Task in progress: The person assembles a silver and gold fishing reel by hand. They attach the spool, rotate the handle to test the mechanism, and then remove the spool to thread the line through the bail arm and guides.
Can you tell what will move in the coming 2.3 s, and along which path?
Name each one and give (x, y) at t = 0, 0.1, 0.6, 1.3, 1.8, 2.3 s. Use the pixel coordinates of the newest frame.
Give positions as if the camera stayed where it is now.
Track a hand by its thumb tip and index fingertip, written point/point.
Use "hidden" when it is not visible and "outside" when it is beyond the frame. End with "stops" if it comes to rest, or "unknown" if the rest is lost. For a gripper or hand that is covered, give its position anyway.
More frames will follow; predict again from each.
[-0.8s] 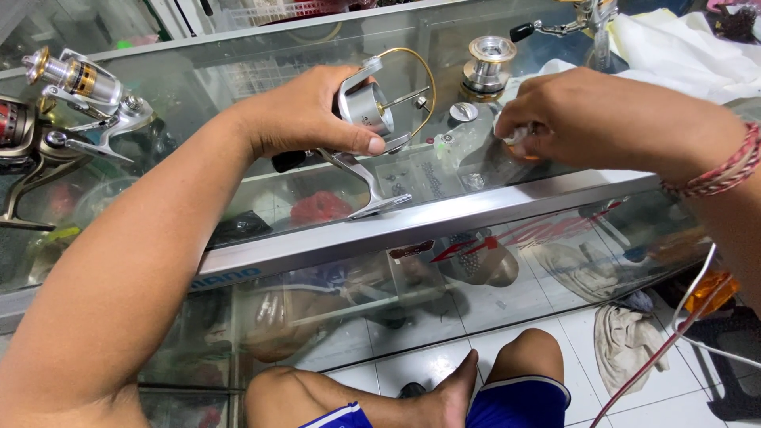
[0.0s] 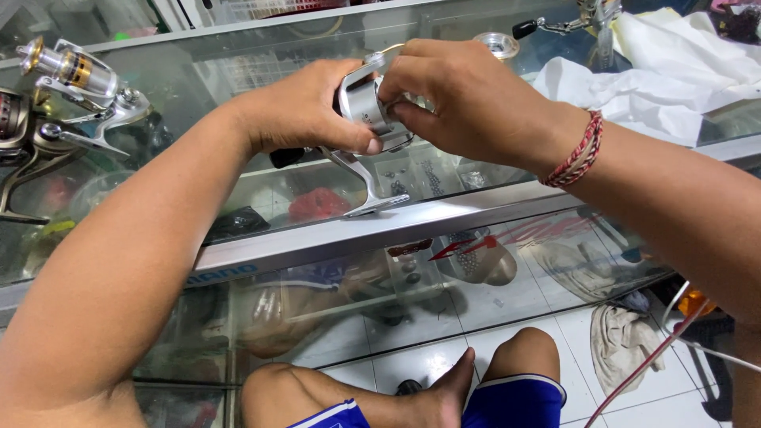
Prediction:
small white tissue wad: (412, 105) (397, 101) (414, 92) (524, 118) hidden hidden
right hand: (396, 108)/(394, 105) (408, 103)/(405, 102) (397, 102)/(393, 103) (527, 114)/(520, 105) (456, 133)/(446, 130) (457, 139)/(455, 138)

